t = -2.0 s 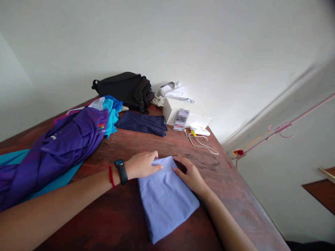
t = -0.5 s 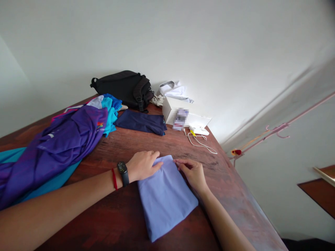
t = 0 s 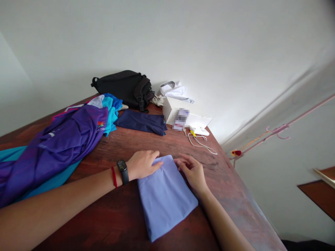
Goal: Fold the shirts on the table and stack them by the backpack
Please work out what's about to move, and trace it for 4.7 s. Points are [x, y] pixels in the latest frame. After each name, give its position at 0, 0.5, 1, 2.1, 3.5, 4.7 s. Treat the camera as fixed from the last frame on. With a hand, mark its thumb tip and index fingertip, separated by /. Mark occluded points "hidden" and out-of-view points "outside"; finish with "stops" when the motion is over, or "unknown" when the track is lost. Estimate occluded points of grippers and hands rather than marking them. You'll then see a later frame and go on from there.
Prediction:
lavender shirt: [166, 196] [167, 196] [165, 199] [170, 157] stops
left hand: [162, 162]/[157, 160] [164, 163]/[157, 160] [167, 169]/[156, 168] [161, 155]/[160, 142] [160, 171]/[164, 150] unknown
right hand: [179, 162]/[179, 154] [181, 160]/[190, 145] [180, 160]/[179, 154] [178, 164]/[177, 153] [173, 159]/[172, 149] [177, 171]/[177, 148]

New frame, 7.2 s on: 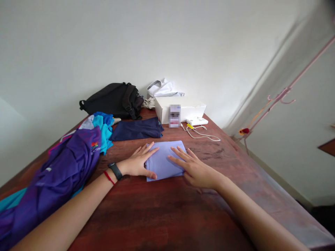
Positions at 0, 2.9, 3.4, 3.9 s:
right hand: [189, 173]/[169, 157] [186, 150]/[185, 146] stops

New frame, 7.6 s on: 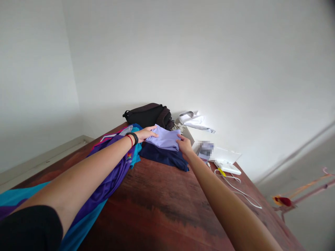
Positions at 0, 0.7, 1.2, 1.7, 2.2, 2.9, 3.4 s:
lavender shirt: [164, 139] [158, 149] stops
right hand: [176, 140]/[177, 134] [167, 151]/[169, 148] [164, 154]/[166, 150] [163, 140]/[163, 140] [160, 144]/[165, 142] [180, 198]/[179, 182] [161, 205]/[169, 188]

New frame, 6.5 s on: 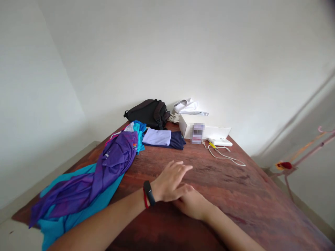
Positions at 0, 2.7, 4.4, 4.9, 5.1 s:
purple jersey with pink striped sleeve: [105, 171] [151, 175] [146, 177] [144, 173] [142, 171]
left hand: [193, 189]/[193, 168] [189, 197]/[200, 198] [183, 178]/[189, 178] [175, 169]/[174, 166] [175, 164]/[176, 161]
right hand: [170, 192]/[165, 192] [177, 183]/[176, 188] [171, 184]/[167, 183] [174, 186]/[169, 189] [177, 182]/[172, 178]

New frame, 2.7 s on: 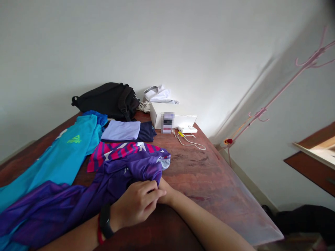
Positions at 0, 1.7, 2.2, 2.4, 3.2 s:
purple jersey with pink striped sleeve: [107, 185] [96, 192] [96, 185] [89, 186] [112, 199]
left hand: [155, 197]/[166, 194] [148, 179]/[155, 177] [142, 167]/[142, 163] [140, 164]/[141, 160] [151, 185]/[148, 187]
right hand: [144, 181]/[143, 187] [137, 185]/[132, 186] [140, 188]/[133, 192] [144, 182]/[138, 178] [147, 174]/[146, 163]

